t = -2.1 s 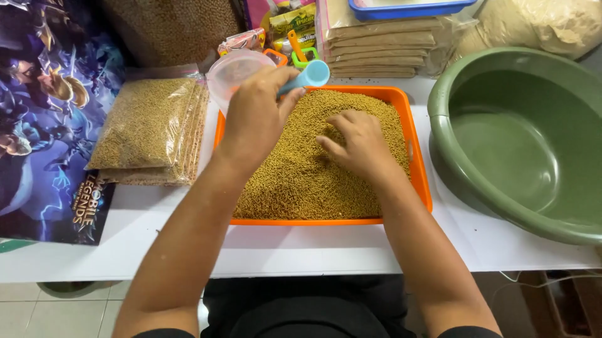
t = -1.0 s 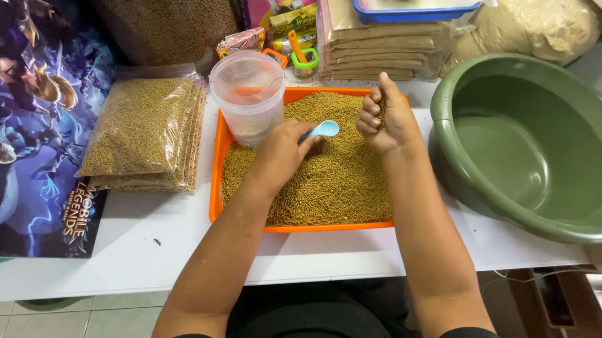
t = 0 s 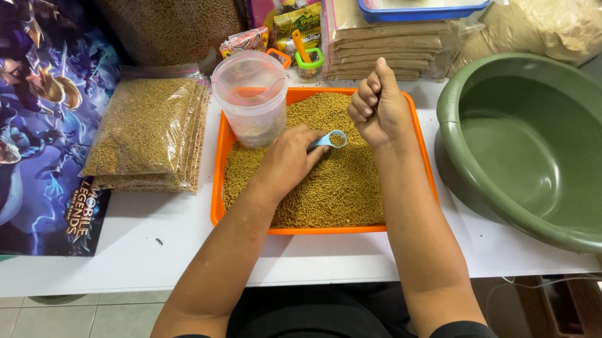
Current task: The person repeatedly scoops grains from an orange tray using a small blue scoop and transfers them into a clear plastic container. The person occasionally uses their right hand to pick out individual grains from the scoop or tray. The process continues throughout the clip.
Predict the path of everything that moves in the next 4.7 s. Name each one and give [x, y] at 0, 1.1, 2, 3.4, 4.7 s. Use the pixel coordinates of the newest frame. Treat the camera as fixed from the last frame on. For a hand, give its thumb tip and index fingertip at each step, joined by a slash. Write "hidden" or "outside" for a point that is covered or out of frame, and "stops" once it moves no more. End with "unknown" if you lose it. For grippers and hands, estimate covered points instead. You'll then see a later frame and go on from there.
small blue scoop: [330, 140] [331, 141] [322, 140] [328, 139] [272, 75]
left hand: [328, 148]/[323, 141] [324, 151]/[315, 141] [321, 150]/[316, 140] [323, 148]/[317, 138] [268, 91]/[270, 81]
right hand: [382, 59]/[377, 90] [379, 59]/[375, 89] [335, 119]/[343, 111] [351, 134]/[350, 134] [359, 129]/[354, 129]

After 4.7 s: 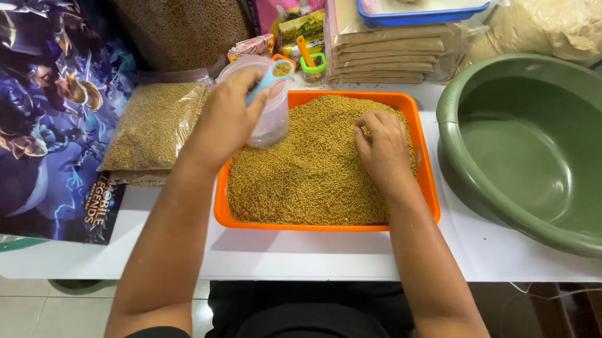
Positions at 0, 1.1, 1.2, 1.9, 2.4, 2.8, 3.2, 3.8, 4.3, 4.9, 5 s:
small blue scoop: [272, 77] [331, 99] [334, 110] [332, 129] [332, 135] [332, 136] [332, 136] [331, 136] [328, 135] stops
left hand: [268, 92]/[270, 82] [318, 111]/[321, 100] [324, 124]/[324, 111] [322, 138]/[327, 128] [326, 143]/[328, 134] [328, 144]/[319, 137] [329, 143]/[320, 136] [329, 142]/[321, 137] [323, 143]/[319, 132] stops
right hand: [359, 129]/[354, 130] [317, 148]/[331, 142] [324, 147]/[333, 143] [390, 78]/[383, 103] [384, 57]/[379, 86] [382, 55]/[379, 85] [382, 53]/[378, 84] [380, 56]/[375, 85] [352, 101]/[354, 109] [333, 121]/[339, 112] [339, 118]/[343, 113]

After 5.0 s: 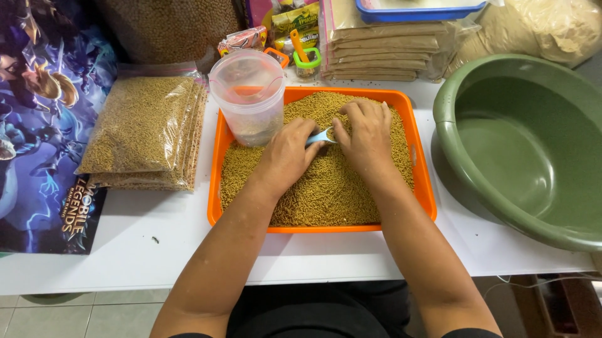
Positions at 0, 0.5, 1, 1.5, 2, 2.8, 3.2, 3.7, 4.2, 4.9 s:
small blue scoop: [322, 137] [325, 134] [325, 135] [321, 130] [253, 50] [308, 60] [336, 122] [339, 143] [322, 122] [327, 144]
left hand: [321, 144]/[318, 134] [320, 143]/[316, 135] [320, 144]/[316, 134] [318, 141]/[314, 131] [252, 64]/[242, 60] [300, 75]/[294, 70] [328, 132]/[327, 124] [330, 148]/[329, 148] [313, 128]/[314, 126] [319, 151]/[318, 147]
right hand: [337, 119]/[340, 114] [354, 129]/[348, 128] [356, 130]/[348, 130] [356, 126]/[351, 125] [350, 123]/[351, 127] [339, 126]/[343, 128] [329, 154]/[340, 148] [343, 164]/[351, 168] [384, 81]/[375, 108] [390, 66]/[378, 98]

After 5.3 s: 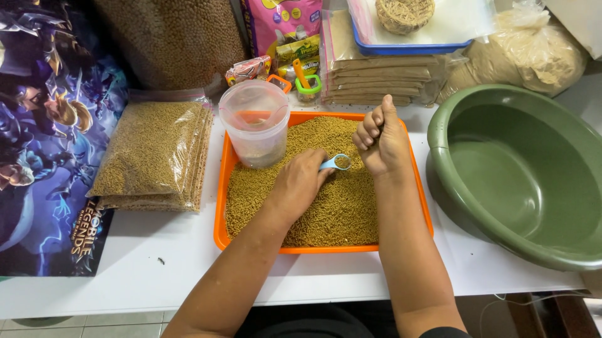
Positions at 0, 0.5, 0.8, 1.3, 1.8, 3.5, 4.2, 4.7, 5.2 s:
left hand: [331, 171]/[325, 164] [328, 169]/[324, 161] [326, 168]/[323, 161] [324, 166]/[322, 159] [322, 164]/[320, 157] [319, 166]/[317, 158] [319, 168]/[317, 160] stops
right hand: [391, 95]/[380, 122] [349, 122]/[347, 138] [330, 150]/[342, 138] [351, 143]/[351, 142] [357, 143]/[354, 146] [284, 333]/outside [294, 310]/[281, 315] unknown

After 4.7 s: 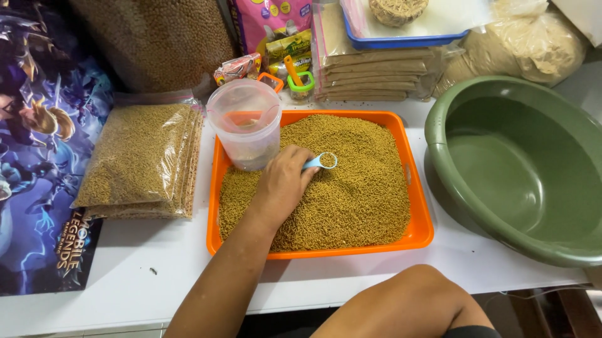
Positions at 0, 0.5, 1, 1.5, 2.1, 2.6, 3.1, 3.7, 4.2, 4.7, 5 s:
small blue scoop: [321, 161] [323, 162] [289, 135] [231, 96] [317, 122] [314, 141] [312, 142] [319, 154] [321, 157] stops
left hand: [315, 169]/[313, 160] [317, 170]/[313, 163] [286, 148]/[280, 142] [213, 92]/[214, 95] [309, 134]/[305, 123] [310, 151]/[306, 144] [309, 152]/[306, 147] [313, 161]/[313, 153] [316, 164]/[317, 155] stops

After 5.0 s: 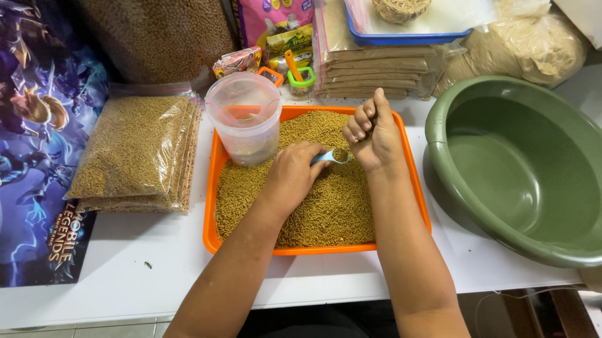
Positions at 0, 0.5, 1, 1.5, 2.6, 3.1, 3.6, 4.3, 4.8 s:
small blue scoop: [331, 156] [331, 155] [326, 156] [331, 154] [332, 183] [328, 198] [330, 194] [325, 188] [322, 168]
left hand: [326, 164]/[327, 154] [326, 161]/[326, 153] [325, 163]/[326, 154] [325, 162]/[326, 152] [326, 190]/[328, 180] [322, 203]/[325, 194] [323, 200]/[324, 194] [319, 197]/[321, 186] [313, 172]/[318, 164]
right hand: [382, 90]/[372, 114] [358, 120]/[357, 128] [338, 139]/[343, 130] [359, 138]/[357, 137] [398, 159]/[398, 173] [395, 162]/[402, 189] [392, 162]/[396, 187] [383, 162]/[386, 183] [376, 148]/[380, 166]

